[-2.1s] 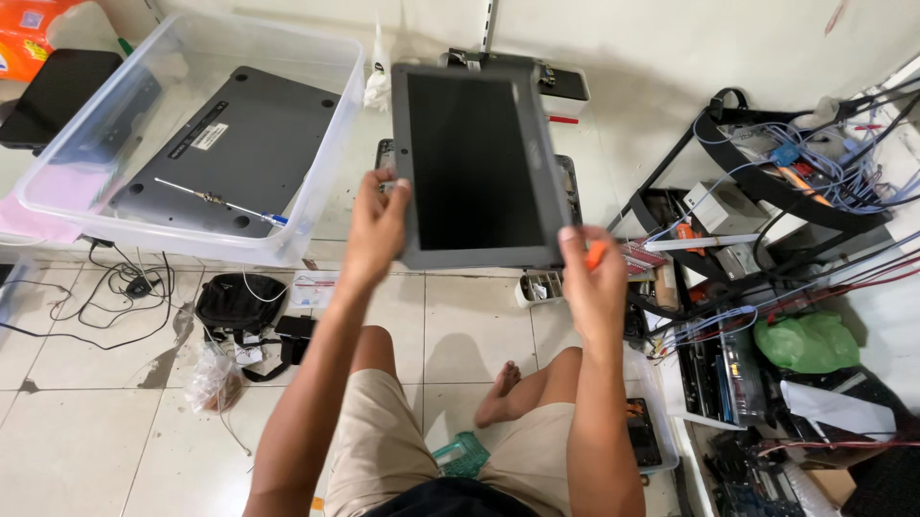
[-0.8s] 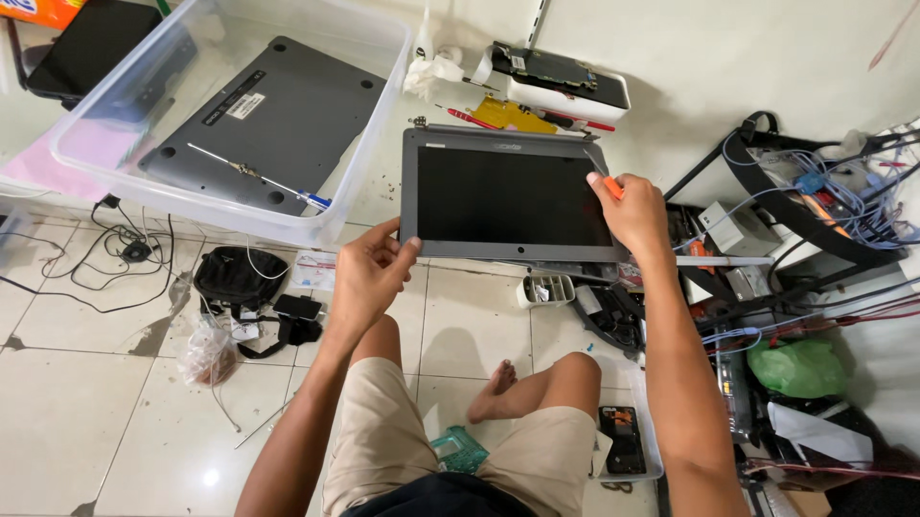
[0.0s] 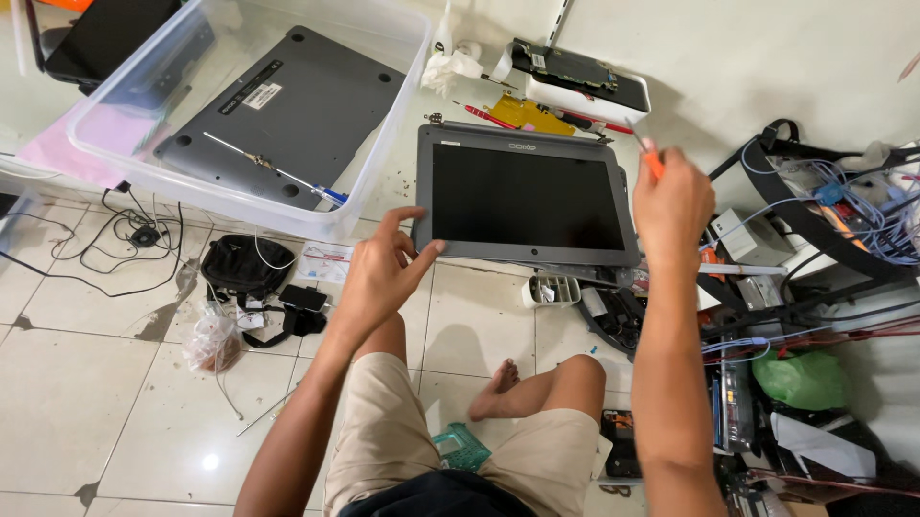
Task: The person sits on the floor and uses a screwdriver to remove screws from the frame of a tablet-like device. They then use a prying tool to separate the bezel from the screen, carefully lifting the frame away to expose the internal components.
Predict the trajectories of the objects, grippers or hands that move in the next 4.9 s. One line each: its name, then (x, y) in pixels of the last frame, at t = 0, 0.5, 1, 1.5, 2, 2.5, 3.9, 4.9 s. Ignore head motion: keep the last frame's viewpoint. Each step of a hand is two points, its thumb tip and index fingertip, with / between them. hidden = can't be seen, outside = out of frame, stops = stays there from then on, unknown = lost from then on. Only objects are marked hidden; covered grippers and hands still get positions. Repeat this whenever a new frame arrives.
orange-handled metal pry tool: (654, 164) (522, 237) (506, 254) (508, 230) (505, 229) (498, 271) (465, 199) (618, 226)
left hand: (437, 246)/(418, 216) (431, 258)/(431, 244) (428, 257)/(424, 242) (428, 256)/(423, 242) (426, 256)/(426, 246) (425, 256)/(425, 247) (331, 168)/(329, 166) (364, 121)/(372, 121)
right hand: (652, 150)/(652, 173) (512, 219)/(480, 232) (465, 256)/(462, 245) (463, 236)/(458, 239) (460, 241)/(453, 241) (453, 265)/(446, 256) (407, 186)/(397, 184) (633, 202)/(579, 219)

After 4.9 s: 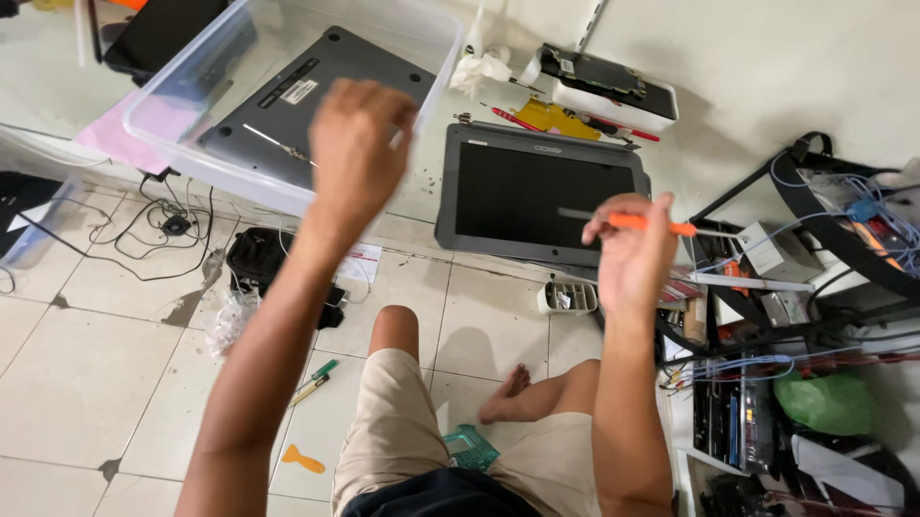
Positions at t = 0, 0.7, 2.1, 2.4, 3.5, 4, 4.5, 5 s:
orange-handled metal pry tool: (647, 224) (535, 276) (637, 201) (637, 204) (588, 285) (579, 273) (581, 265) (574, 264)
left hand: (401, 113)/(409, 112) (474, 134)/(478, 125) (507, 271)/(477, 233) (502, 280)/(475, 236) (495, 291)/(466, 250) (488, 281)/(488, 265) (490, 281)/(492, 272) (487, 282)/(490, 274)
right hand: (664, 200)/(607, 215) (518, 257)/(488, 259) (628, 205)/(638, 231) (624, 201)/(633, 230) (542, 284)/(537, 267) (534, 271)/(525, 271) stops

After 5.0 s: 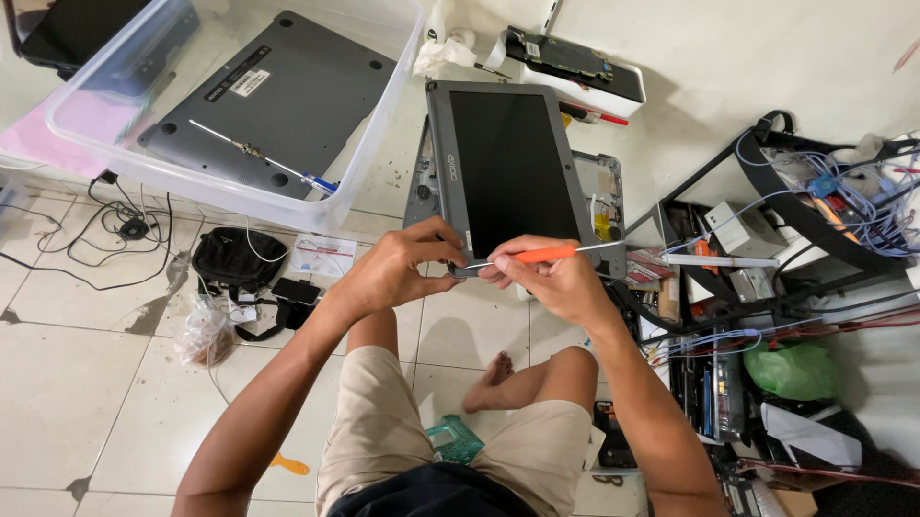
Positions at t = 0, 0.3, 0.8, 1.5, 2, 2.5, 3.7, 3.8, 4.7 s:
orange-handled metal pry tool: (543, 254) (539, 278) (526, 316) (547, 300) (517, 331) (535, 321) (532, 325) (532, 327) (445, 168)
left hand: (456, 277)/(459, 268) (454, 277)/(457, 269) (457, 276)/(459, 268) (462, 275)/(465, 268) (463, 278)/(465, 270) (463, 286)/(470, 260) (465, 276)/(470, 272) (466, 277)/(470, 270) (279, 147)/(263, 151)
right hand: (499, 264)/(491, 263) (493, 280)/(485, 271) (485, 293)/(477, 284) (504, 281)/(493, 278) (484, 304)/(482, 293) (504, 296)/(496, 283) (495, 298)/(488, 291) (493, 298)/(486, 291) (383, 160)/(373, 156)

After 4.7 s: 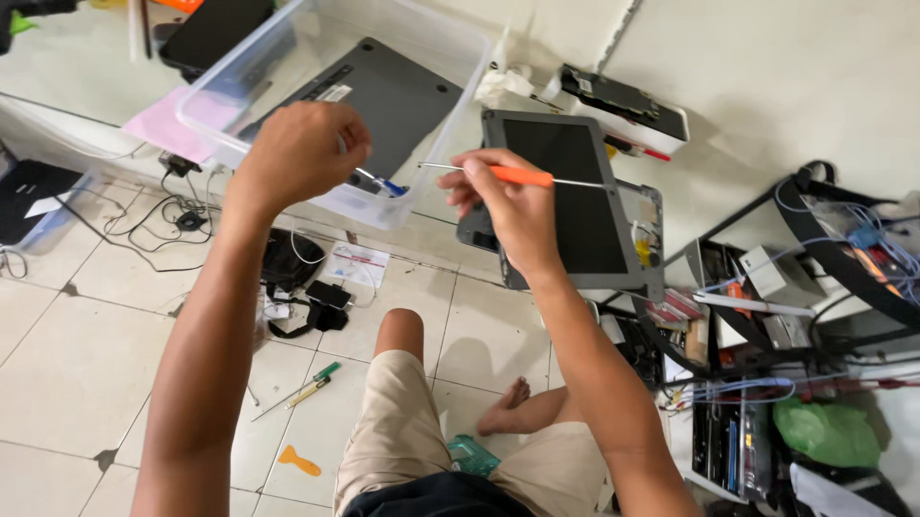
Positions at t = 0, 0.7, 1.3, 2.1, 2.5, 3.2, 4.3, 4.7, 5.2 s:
gray laptop screen assembly: (561, 197) (561, 197) (565, 198) (572, 186) (626, 104) (609, 177) (566, 208) stops
orange-handled metal pry tool: (519, 175) (670, 169) (649, 199) hidden hidden hidden hidden hidden hidden
red precision screwdriver: hidden hidden hidden hidden hidden hidden (533, 126) (547, 69) (549, 83)
left hand: (368, 148)/(353, 151) (448, 184)/(447, 184) (540, 289)/(528, 238) (540, 260)/(523, 234) (571, 151)/(542, 68) (498, 135)/(503, 130) (503, 150)/(492, 118) (489, 139)/(489, 109) (483, 140)/(492, 118)
right hand: (467, 164)/(456, 160) (651, 146)/(631, 161) (646, 207)/(652, 205) (625, 183)/(627, 206) (708, 131)/(690, 139) (744, 188)/(729, 196) (536, 118)/(544, 119) (550, 75)/(556, 78) (552, 79)/(554, 78)

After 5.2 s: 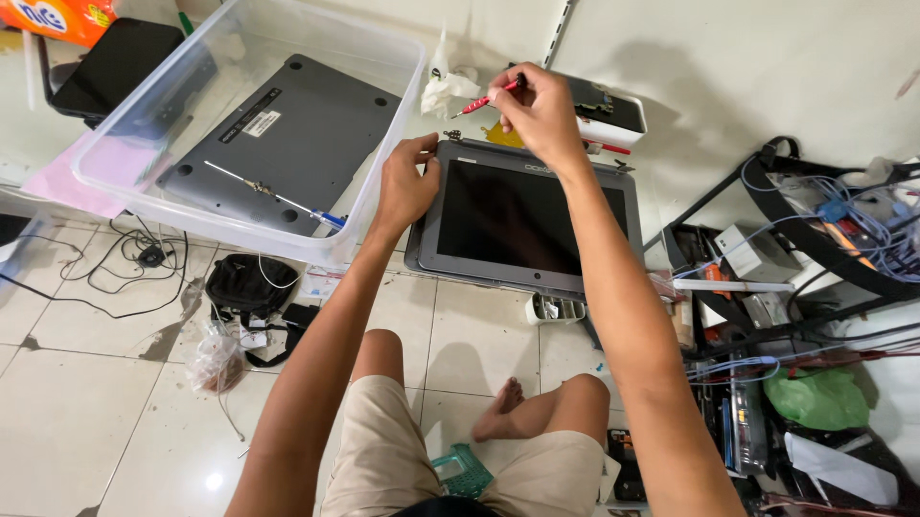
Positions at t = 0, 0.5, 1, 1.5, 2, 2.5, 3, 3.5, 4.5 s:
red precision screwdriver: (487, 99) (472, 109) (458, 111) (462, 105) (453, 106) (453, 112) (455, 108) stops
right hand: (490, 95)/(492, 94) (470, 93)/(477, 105) (457, 99)/(463, 108) (459, 102)/(461, 94) (449, 107)/(448, 107) (432, 110)/(449, 108) (453, 109)/(445, 104) (428, 106)/(453, 107) (433, 108)/(457, 102)

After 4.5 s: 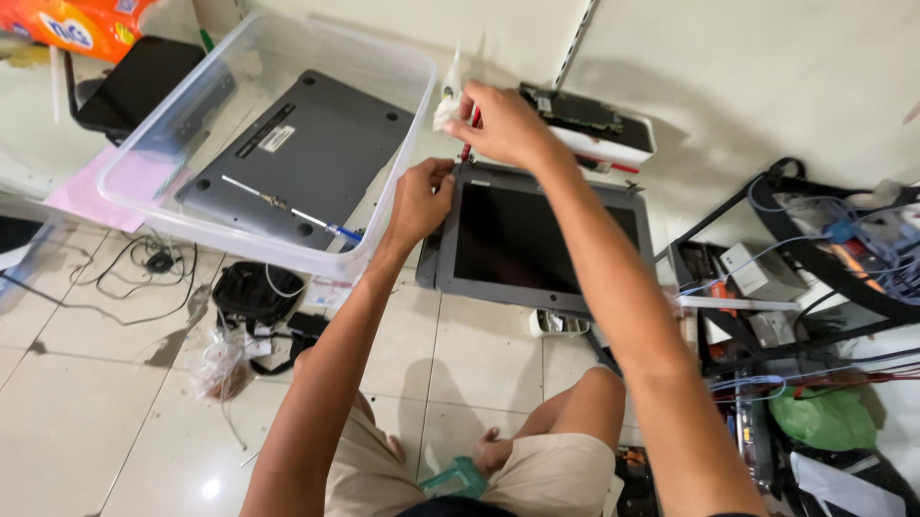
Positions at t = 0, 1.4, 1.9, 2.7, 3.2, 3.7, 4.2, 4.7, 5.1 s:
gray laptop screen assembly: (546, 241) (551, 224) stops
red precision screwdriver: (471, 129) (485, 112) (487, 118) (492, 115) (495, 112) (501, 109) (498, 105) (472, 113) (480, 114)
left hand: (448, 176)/(454, 164) (450, 159)/(461, 146) (447, 157)/(460, 144) (447, 153)/(465, 149) (460, 148)/(464, 146) (463, 142)/(466, 146) (337, 156)/(340, 156) (277, 195)/(270, 190) (350, 137)/(348, 139)
right hand: (446, 130)/(469, 124) (475, 122)/(473, 106) (475, 112)/(472, 103) (485, 120)/(479, 106) (495, 105)/(490, 95) (504, 89)/(500, 89) (507, 88)/(498, 87) (478, 99)/(471, 96) (487, 97)/(479, 97)

